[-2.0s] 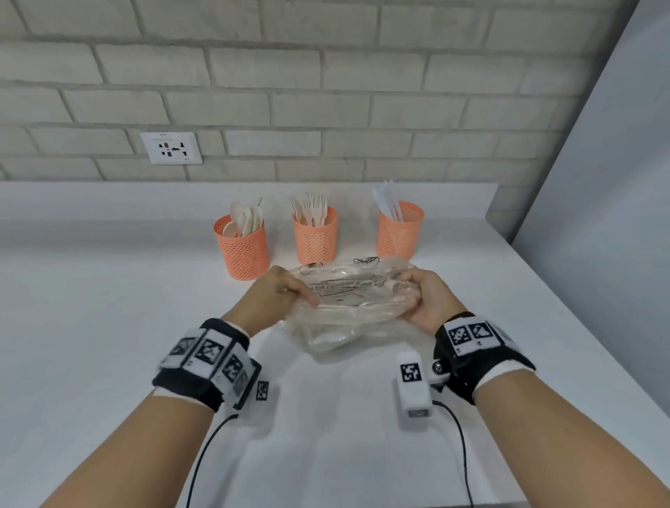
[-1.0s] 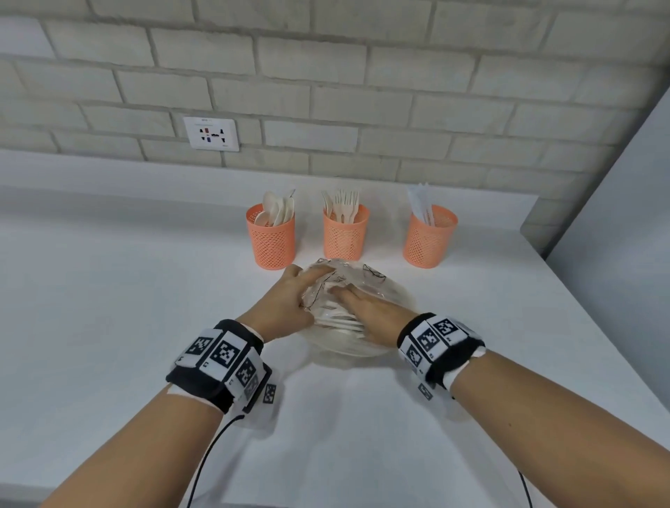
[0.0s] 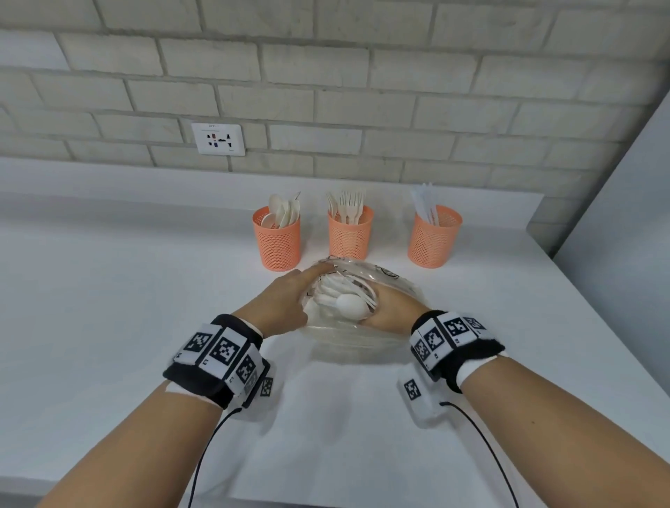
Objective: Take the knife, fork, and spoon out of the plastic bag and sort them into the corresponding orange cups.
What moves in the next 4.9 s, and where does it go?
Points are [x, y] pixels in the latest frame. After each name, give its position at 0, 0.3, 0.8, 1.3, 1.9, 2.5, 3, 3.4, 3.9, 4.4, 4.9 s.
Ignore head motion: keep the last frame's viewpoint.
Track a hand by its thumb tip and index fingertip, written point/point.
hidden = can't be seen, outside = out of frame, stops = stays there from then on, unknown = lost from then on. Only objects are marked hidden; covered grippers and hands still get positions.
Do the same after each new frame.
clear plastic bag: [356, 307] [353, 316] [364, 335] [356, 318] [372, 327] stops
bunch of white plastic cutlery: [342, 296] [349, 285] [420, 260] [431, 272] [387, 262] [380, 267] [356, 255] [360, 253] [347, 253] [347, 259] [334, 262]
few white plastic knives: hidden hidden hidden hidden hidden hidden hidden hidden [393, 220] [393, 271] [455, 225]
left hand: [300, 311]/[331, 263] [301, 289]/[319, 278] [387, 382]/[388, 301] [367, 353]/[368, 319] [416, 271]/[425, 268] [410, 278]/[412, 264] [383, 247]/[386, 245] [383, 240]/[383, 242] [377, 245]/[370, 246] [371, 239]/[373, 250] [356, 253]/[357, 260]
right hand: [335, 319]/[334, 273] [347, 317]/[340, 279] [392, 263]/[399, 253] [410, 269]/[408, 271] [370, 248]/[360, 246] [370, 249]/[356, 264] [362, 287]/[378, 258] [380, 269]/[377, 267] [402, 246]/[404, 251] [381, 294]/[370, 286] [440, 216]/[429, 226]

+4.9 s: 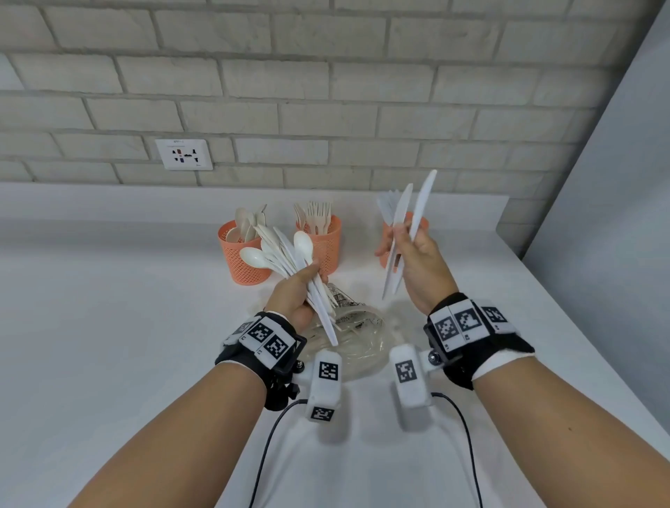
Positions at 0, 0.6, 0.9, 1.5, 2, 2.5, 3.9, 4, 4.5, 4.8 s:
bunch of white plastic cutlery: [298, 274] [311, 258] [319, 259] [331, 262] [348, 257] [339, 243] [340, 231] [339, 230] [334, 232] [340, 231]
few white plastic knives: [408, 233] [338, 265] [352, 262] [366, 234] [371, 224] [413, 207] [395, 190] stops
white plastic knife: hidden hidden hidden hidden hidden hidden [345, 232] [345, 232] [417, 164] [402, 213]
left hand: [320, 264]/[321, 271] [329, 241]/[340, 250] [330, 245]/[343, 248] [357, 273]/[357, 257] [371, 272]/[376, 247] [363, 244]/[356, 232] [364, 239]/[367, 219] [365, 237]/[365, 216] [356, 225]/[355, 222] [363, 225]/[362, 223]
right hand: [396, 224]/[385, 235] [335, 285]/[340, 288] [345, 268]/[340, 267] [349, 253]/[348, 251] [362, 249]/[361, 254] [408, 203]/[401, 196] [339, 230]/[345, 226] [343, 223]/[348, 226] [417, 161]/[415, 161] [413, 212]/[412, 225]

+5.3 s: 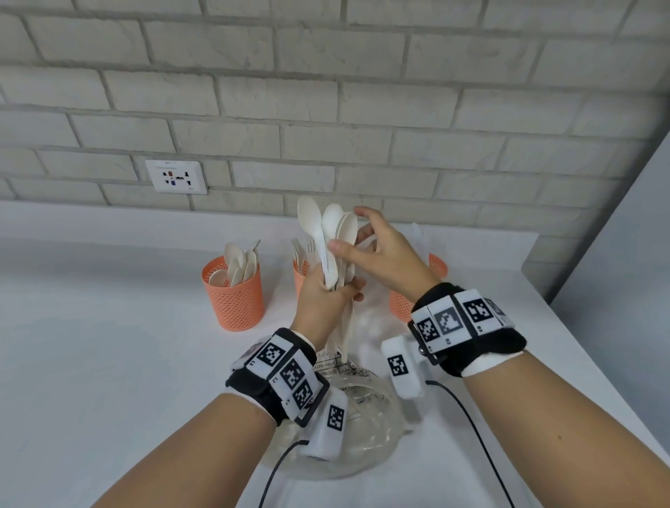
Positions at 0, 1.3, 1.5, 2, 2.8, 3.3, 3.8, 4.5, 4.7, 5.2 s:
bunch of white plastic cutlery: [335, 267] [325, 272] [335, 276] [330, 282] [318, 272] [308, 267] [296, 263] [265, 263] [273, 266] [250, 255]
white plastic knife: hidden [335, 256] [350, 258] [408, 237] [413, 253] [413, 253] hidden hidden hidden hidden
few white plastic forks: hidden hidden hidden [353, 299] [345, 290] [342, 280] [356, 279] [343, 275] [327, 276] [353, 205]
left hand: [360, 278]/[359, 258] [366, 287]/[362, 260] [377, 297]/[369, 269] [355, 275]/[352, 270] [347, 268]/[343, 258] [332, 263]/[346, 260] [324, 266]/[333, 267] [296, 250]/[298, 257] [307, 255]/[310, 256] [270, 241]/[278, 245]
right hand: [331, 239]/[351, 207] [324, 255]/[347, 239] [347, 246]/[349, 243] [423, 202]/[415, 192] [344, 271]/[346, 278] [324, 270]/[320, 268] [345, 262]/[337, 261] [332, 262]/[321, 261] [314, 265]/[302, 261] [353, 196]/[346, 194]

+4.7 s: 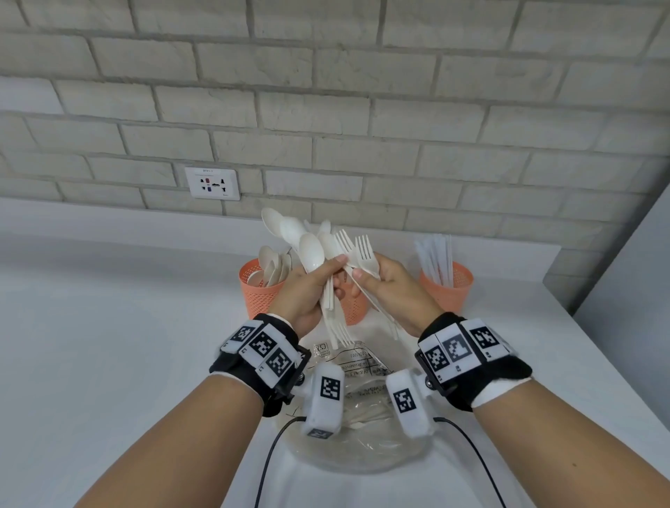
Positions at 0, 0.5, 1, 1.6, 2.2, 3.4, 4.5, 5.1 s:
bunch of white plastic cutlery: [314, 267] [290, 257] [277, 257] [271, 255] [248, 256] [281, 256] [356, 276] [349, 273]
few white plastic forks: [368, 278] [393, 212] [338, 259] [338, 259] hidden hidden hidden hidden
white plastic fork: hidden [316, 292] [302, 294] [306, 282] [324, 260] [339, 255] hidden hidden
white plastic knife: hidden hidden hidden hidden [303, 270] [306, 269] [440, 261] [446, 251]
left hand: [345, 258]/[348, 259] [310, 244]/[317, 248] [301, 250]/[295, 239] [291, 238]/[290, 238] [260, 235]/[261, 239] [305, 240]/[306, 244] [382, 278]/[392, 272] [380, 273]/[383, 282]
right hand: [351, 268]/[341, 264] [387, 205]/[381, 203] [342, 229]/[353, 217] [320, 305]/[322, 300] [361, 250]/[361, 239] [329, 283]/[311, 268] [441, 272]/[445, 281] [359, 261]/[343, 256]

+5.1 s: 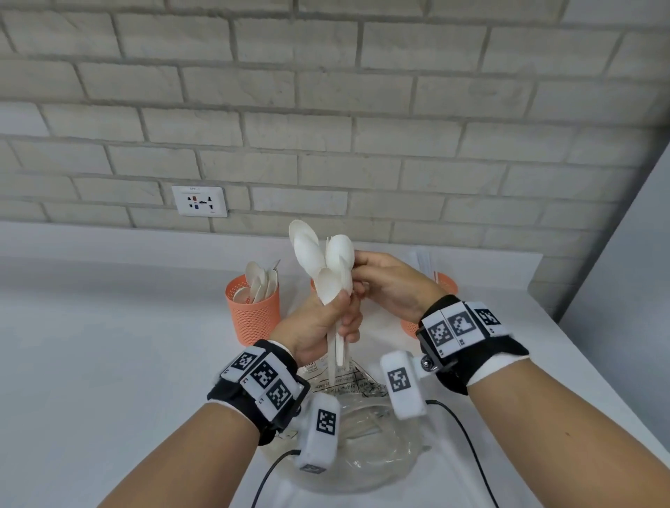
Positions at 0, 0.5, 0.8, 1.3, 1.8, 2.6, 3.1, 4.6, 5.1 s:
clear plastic bag: [354, 427] [354, 427] [354, 427] [354, 427] [354, 427] [354, 427] [354, 427] [338, 412] [327, 400]
bunch of white plastic cutlery: [330, 288] [304, 276] [286, 269] [256, 276] [259, 257] [286, 238] [249, 250] [252, 290] [252, 290]
white plastic fork: [329, 272] [324, 270] [313, 275] [342, 265] [325, 271] hidden hidden hidden hidden
left hand: [358, 288]/[364, 296] [338, 281]/[352, 288] [319, 282]/[330, 278] [290, 277]/[284, 290] [282, 266]/[280, 269] [270, 297]/[248, 258] [264, 298]/[248, 267] [307, 402]/[332, 362] [267, 399]/[306, 352]
right hand: [342, 276]/[326, 271] [329, 254]/[328, 262] [320, 243]/[324, 235] [355, 250]/[350, 247] [235, 286]/[260, 245] [284, 231]/[294, 220] [242, 252]/[262, 228] [338, 417]/[322, 388] [325, 427]/[310, 387]

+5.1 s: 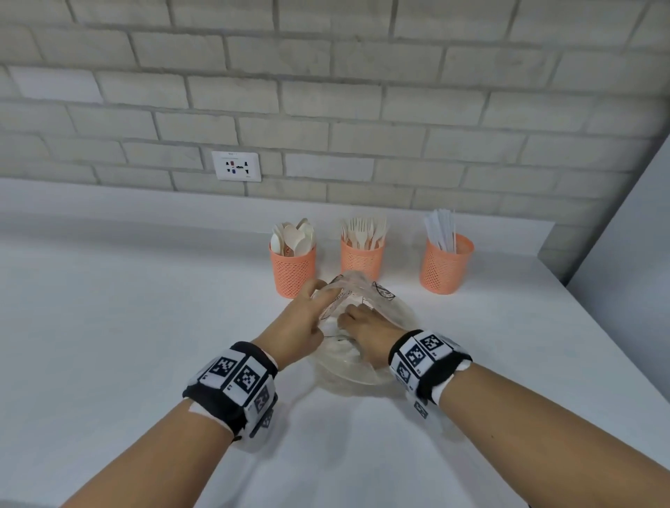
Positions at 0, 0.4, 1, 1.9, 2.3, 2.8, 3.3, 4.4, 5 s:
clear plastic bag: [358, 333] [356, 329] [356, 335] [419, 344] stops
bunch of white plastic cutlery, mostly forks: [337, 327] [342, 321] [349, 299] [414, 278] [390, 275] [374, 261] [381, 254] [375, 242] [358, 238]
white plastic knife: hidden hidden hidden hidden hidden hidden [414, 242] [425, 238] [406, 262]
left hand: [313, 323]/[345, 288] [302, 320]/[338, 292] [297, 304]/[317, 285] [416, 288]/[387, 274] [418, 258]/[418, 256] [385, 235]/[395, 239] [403, 248]/[415, 235] [401, 230]/[402, 231] [386, 231]/[391, 232]
right hand: [357, 353]/[344, 323] [350, 341]/[346, 336] [359, 331]/[347, 302] [395, 272]/[388, 262] [375, 292]/[365, 248] [403, 276]/[386, 277] [412, 256]/[408, 264] [414, 259]/[406, 253] [413, 271]/[411, 262]

